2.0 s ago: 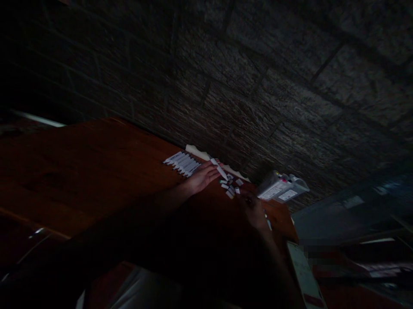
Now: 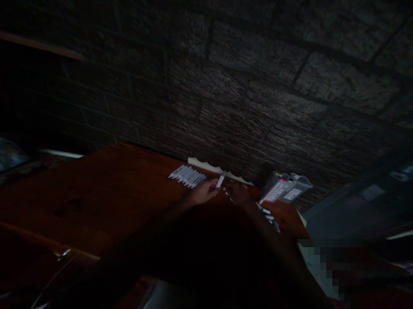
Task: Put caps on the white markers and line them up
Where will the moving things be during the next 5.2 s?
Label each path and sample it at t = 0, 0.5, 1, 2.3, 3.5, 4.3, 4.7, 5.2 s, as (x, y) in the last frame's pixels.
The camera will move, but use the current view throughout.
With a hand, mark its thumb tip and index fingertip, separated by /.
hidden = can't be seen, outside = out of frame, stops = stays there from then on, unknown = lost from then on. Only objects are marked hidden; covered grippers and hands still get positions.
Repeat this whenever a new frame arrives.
white marker: (220, 181) (224, 182) (233, 192) (251, 206) hidden hidden hidden hidden
white marker cap: (228, 191) (234, 179) (245, 185) hidden hidden hidden hidden hidden
left hand: (220, 189)/(223, 186) (223, 191)/(227, 189) (228, 199)/(232, 194) (220, 181)/(222, 186) (219, 182)/(221, 186) (207, 179)/(199, 178) (205, 182)/(198, 181) (204, 184)/(200, 182)
right hand: (227, 188)/(223, 188) (234, 182)/(234, 180) (247, 187)/(247, 180) (262, 189)/(245, 199) (289, 163)/(293, 165) unknown

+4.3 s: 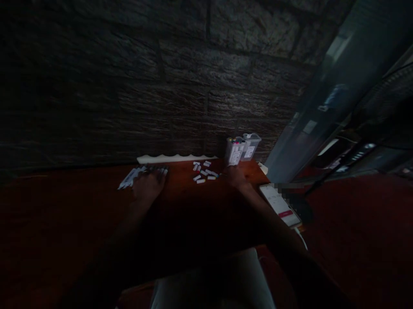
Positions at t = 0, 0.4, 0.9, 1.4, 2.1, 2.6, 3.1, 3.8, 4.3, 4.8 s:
white marker: hidden hidden (162, 178) (162, 178) (167, 174) (171, 172) (165, 162) (167, 164) (181, 174) (189, 178)
left hand: (166, 174)/(159, 176) (167, 177)/(160, 179) (166, 179)/(162, 179) (146, 166)/(146, 166) (169, 178)/(166, 179) (173, 176)/(173, 178) (170, 165)/(169, 161) (172, 168)/(174, 163) (184, 177)/(186, 172) (192, 183)/(193, 178)

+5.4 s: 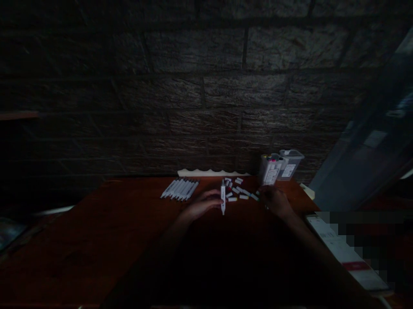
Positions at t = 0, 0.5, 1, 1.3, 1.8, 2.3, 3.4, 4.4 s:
white marker: (223, 197) (224, 195) (223, 195) (222, 196) (225, 202) (228, 206) (220, 198) (209, 193)
white marker cap: hidden (284, 218) (284, 218) (270, 200) hidden hidden hidden hidden
white marker cap: hidden (282, 209) (269, 199) (265, 195) hidden hidden hidden hidden
white marker cap: hidden hidden hidden hidden (249, 192) (244, 194) (225, 187) (201, 180)
left hand: (224, 202)/(224, 196) (224, 200)/(224, 194) (223, 199)/(224, 194) (223, 200)/(223, 194) (224, 203)/(225, 197) (226, 210)/(229, 203) (220, 194)/(224, 200) (206, 179)/(211, 185)
right hand: (263, 194)/(259, 191) (272, 200)/(271, 199) (274, 210)/(275, 205) (273, 211)/(274, 211) (252, 190)/(251, 186) (249, 195)/(247, 189) (255, 189)/(249, 182) (254, 190)/(253, 190)

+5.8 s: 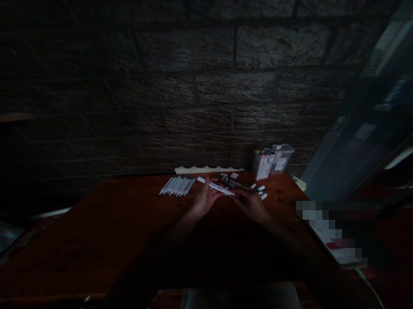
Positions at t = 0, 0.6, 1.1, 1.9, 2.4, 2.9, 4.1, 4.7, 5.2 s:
white marker: (216, 187) (224, 188) (226, 193) (224, 199) (220, 200) (219, 201) (220, 204) (221, 205) (222, 207)
white marker cap: (201, 180) (211, 181) hidden hidden hidden hidden hidden hidden hidden
left hand: (210, 177)/(217, 181) (230, 196)/(229, 206) (227, 196)/(230, 196) (231, 200)/(230, 199) (231, 200)/(230, 202) (231, 201)/(226, 206) (231, 205)/(222, 212) (233, 209)/(225, 212) (237, 213)/(228, 215)
right hand: (233, 197)/(229, 193) (235, 197)/(231, 192) (234, 200)/(229, 195) (231, 203)/(230, 194) (236, 198)/(233, 197) (236, 199)/(233, 198) (234, 204)/(231, 204) (234, 205)/(233, 206) (235, 208)/(232, 208)

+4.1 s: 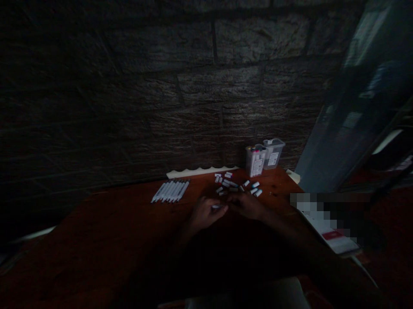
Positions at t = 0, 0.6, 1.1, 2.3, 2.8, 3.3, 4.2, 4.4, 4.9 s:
white marker: (214, 206) (216, 207) (217, 209) (217, 210) (218, 212) stops
left hand: (226, 206)/(218, 214) (228, 210)/(221, 214) (232, 214)/(224, 216) (233, 217)/(221, 221) (232, 218)/(223, 221) (232, 219)/(222, 221) (230, 218)/(221, 221) (232, 218)/(222, 221) (235, 225)/(224, 222)
right hand: (229, 205)/(227, 205) (229, 206)/(228, 207) (230, 208)/(228, 209) (229, 209)/(228, 209) (230, 212)/(229, 212) (232, 216)/(230, 215) (231, 211)/(228, 211) stops

